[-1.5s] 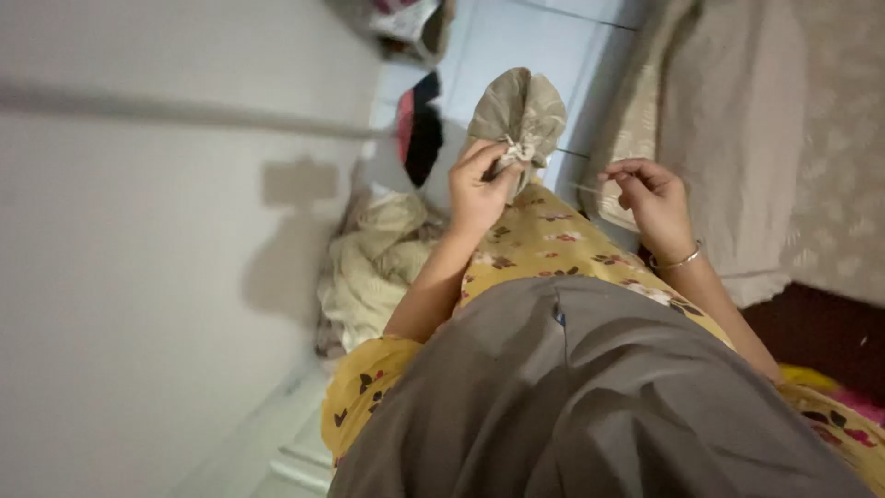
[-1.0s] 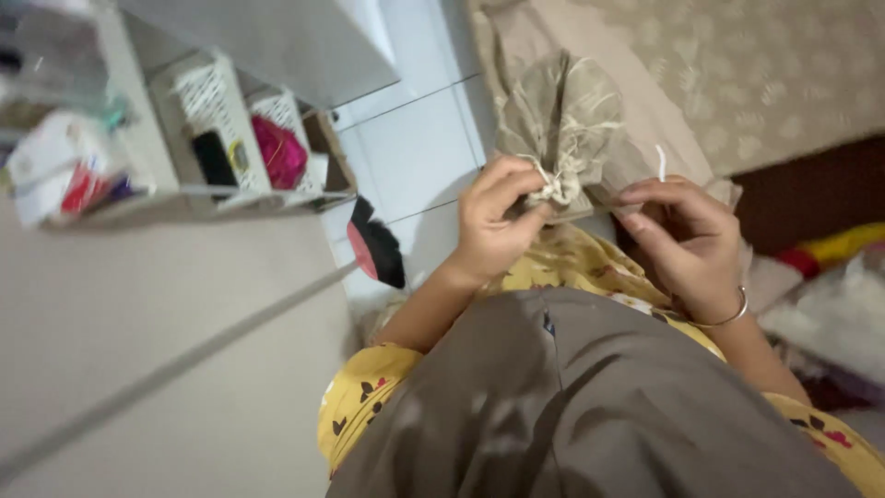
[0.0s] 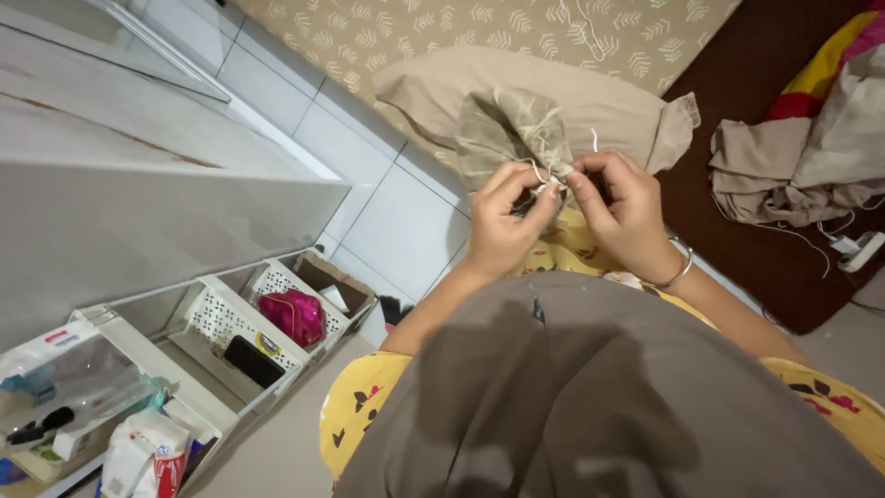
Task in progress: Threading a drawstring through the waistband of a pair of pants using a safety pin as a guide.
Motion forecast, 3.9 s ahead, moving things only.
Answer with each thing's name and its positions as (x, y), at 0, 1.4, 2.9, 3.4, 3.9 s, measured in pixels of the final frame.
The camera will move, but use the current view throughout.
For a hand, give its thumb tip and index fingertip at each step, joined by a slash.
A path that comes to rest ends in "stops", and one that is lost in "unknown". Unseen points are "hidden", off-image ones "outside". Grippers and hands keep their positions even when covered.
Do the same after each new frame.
olive-grey bolster with gathered end: (514, 136) (501, 148) (497, 146) stops
safety pin with white string: (590, 152) (558, 185) (565, 178) (558, 170) (556, 167)
left hand: (551, 186)/(546, 177) (554, 197)/(548, 184) (566, 197)/(554, 174) (552, 183)/(544, 170) (549, 188)/(542, 169)

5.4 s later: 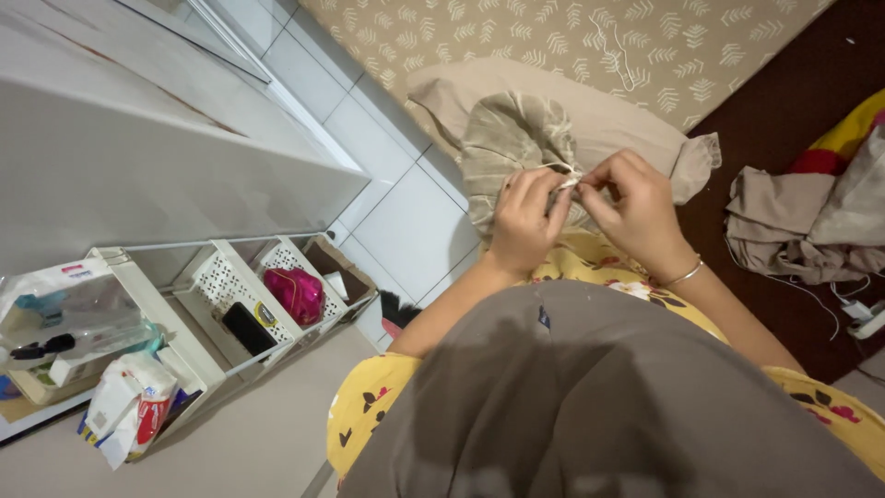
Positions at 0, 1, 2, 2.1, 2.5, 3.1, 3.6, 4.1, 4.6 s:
olive-grey bolster with gathered end: (516, 141) (510, 146) (505, 146) (505, 145) (505, 151) (506, 148) (499, 146) (489, 151) (496, 154)
safety pin with white string: (577, 181) (570, 187) (570, 186) (569, 187) (567, 181) (564, 181) (568, 173) (556, 186) (562, 181)
left hand: (570, 191)/(563, 177) (557, 197)/(560, 185) (557, 196)/(553, 180) (556, 196)/(553, 181) (555, 203)/(555, 185) (559, 210)/(558, 187) (557, 204)/(555, 184) (544, 197)/(537, 182) (550, 197)/(544, 181)
right hand: (583, 190)/(593, 183) (576, 195)/(582, 184) (572, 189)/(572, 186) (571, 189)/(570, 186) (575, 182)/(576, 173) (567, 193)/(576, 181) (577, 169)/(576, 171) (561, 185)/(568, 176) (566, 184)/(570, 177)

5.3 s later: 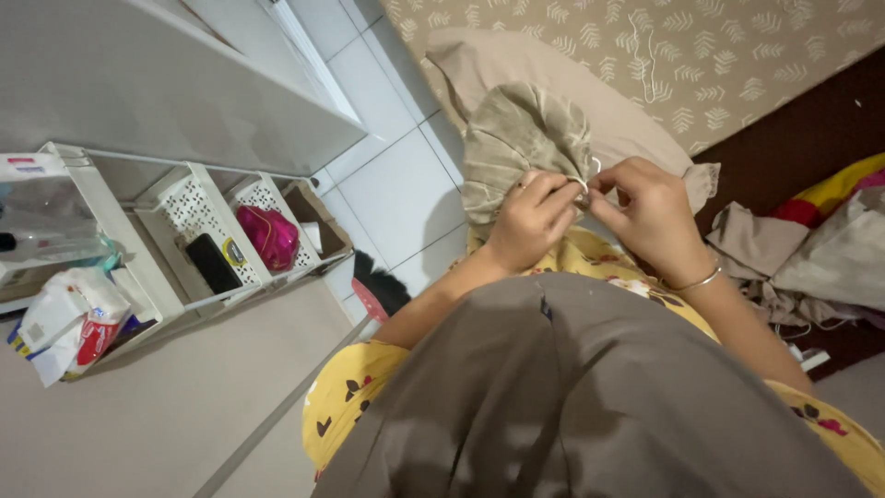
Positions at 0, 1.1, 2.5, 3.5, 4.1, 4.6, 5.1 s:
olive-grey bolster with gathered end: (526, 138) (521, 141) (557, 137) (335, 320) (361, 357) (292, 302) (292, 302)
safety pin with white string: (592, 174) (606, 208) (623, 217) (573, 195) (587, 243) (573, 244) (610, 240)
left hand: (573, 202)/(578, 184) (579, 212)/(587, 196) (576, 227)/(592, 210) (268, 271)/(255, 272) (310, 341)/(306, 336) (371, 290)/(371, 279) (607, 250)/(607, 247)
right hand: (593, 195)/(599, 183) (616, 196)/(612, 200) (634, 198)/(639, 205) (593, 180)/(595, 187) (608, 239)/(609, 246) (601, 249)/(594, 257) (633, 259)/(631, 263)

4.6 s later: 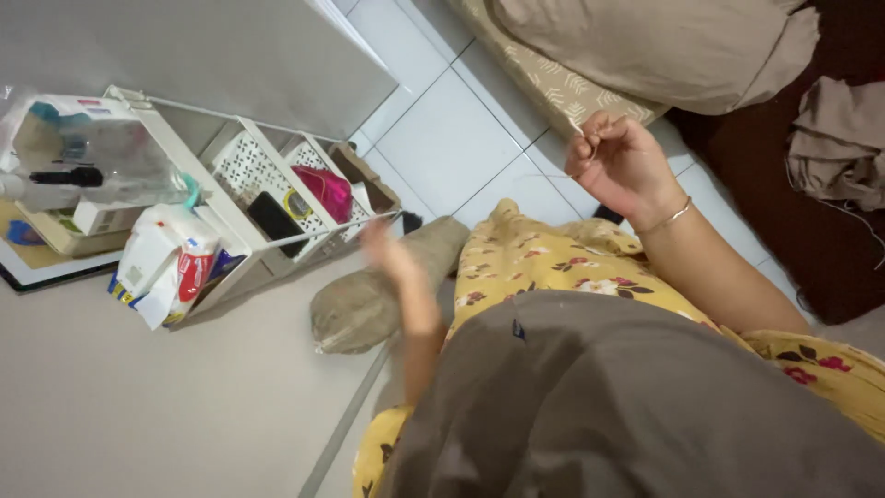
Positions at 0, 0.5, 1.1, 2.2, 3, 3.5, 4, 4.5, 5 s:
safety pin with white string: (577, 130) (617, 118) (719, 107) outside outside outside outside outside outside
left hand: (383, 231)/(381, 220) (615, 130)/(616, 127) (713, 116)/(719, 111) outside outside outside outside outside outside
right hand: (608, 131)/(601, 139) (645, 134)/(643, 139) (733, 121)/(730, 126) outside outside outside outside outside outside

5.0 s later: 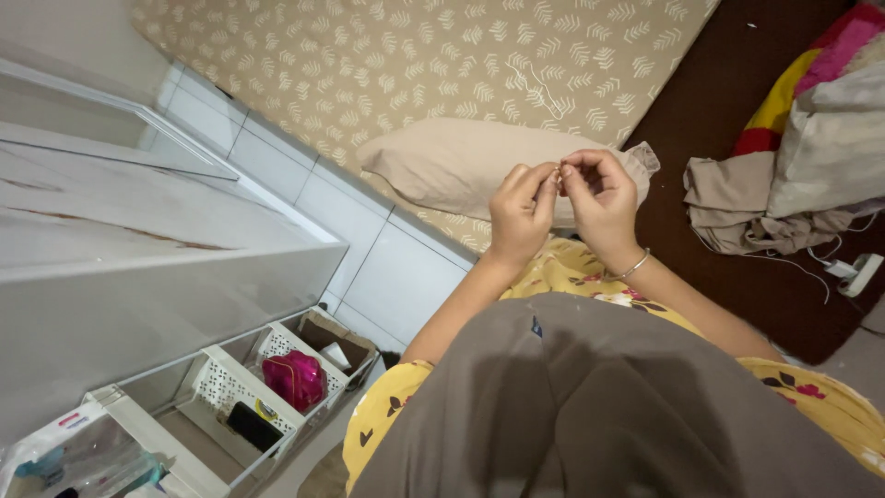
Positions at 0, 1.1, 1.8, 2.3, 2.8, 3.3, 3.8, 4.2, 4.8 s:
bolster in beige drawstring cover: (484, 166) (484, 166) (484, 166) (484, 166) (484, 166) (484, 166) (530, 178) (532, 170) (521, 170)
safety pin with white string: (559, 173) (567, 164) (578, 168) (587, 168) (599, 176) (729, 203) outside outside (878, 299)
left hand: (553, 176)/(558, 166) (557, 174)/(562, 158) (569, 182)/(570, 171) (578, 179)/(580, 169) (587, 188)/(593, 177) (714, 198)/(723, 182) (694, 196)/(682, 188) (646, 210)/(648, 192) (624, 204)/(619, 197)
right hand: (566, 169)/(569, 162) (571, 169)/(575, 162) (584, 171)/(600, 166) (592, 172)/(609, 171) (605, 180)/(619, 174) (746, 211)/(748, 205) outside outside outside

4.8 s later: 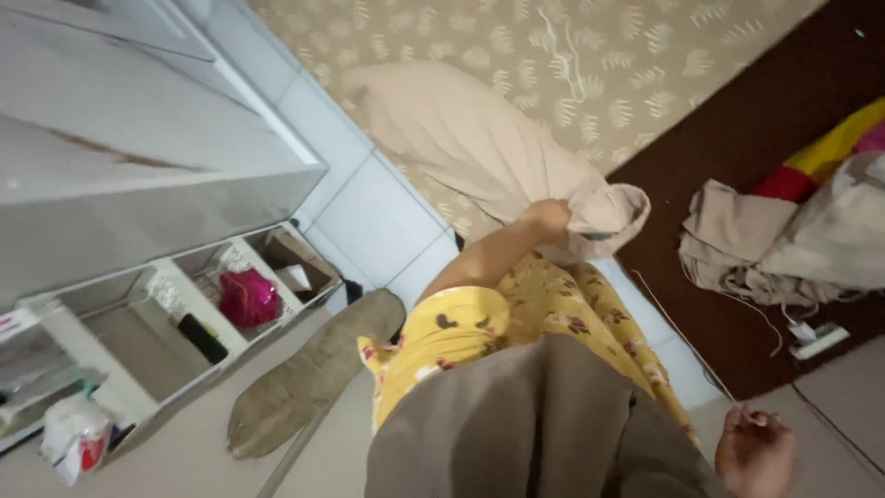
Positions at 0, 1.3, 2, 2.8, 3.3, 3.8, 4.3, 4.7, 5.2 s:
bolster in beige drawstring cover: (491, 149) (371, 241) (319, 233) (295, 254) (279, 253) (273, 252) (263, 251) (262, 253) (272, 248)
safety pin with white string: (747, 412) (484, 246) (397, 253) (346, 236) (353, 236) (355, 243) (347, 240) (328, 243) (344, 240)
left hand: (562, 232)/(561, 222) (369, 267)/(371, 248) (308, 237)/(327, 224) (344, 230)/(359, 219) (354, 220)/(370, 223) (363, 230)/(379, 231) (357, 231)/(375, 231) (358, 227)/(376, 228) (367, 229)/(386, 223)
right hand: (778, 414)/(769, 420) (500, 234)/(500, 227) (406, 260)/(405, 256) (350, 236)/(352, 231) (361, 234)/(364, 232) (361, 244)/(368, 240) (352, 244)/(356, 234) (335, 249)/(335, 243) (348, 244)/(353, 242)

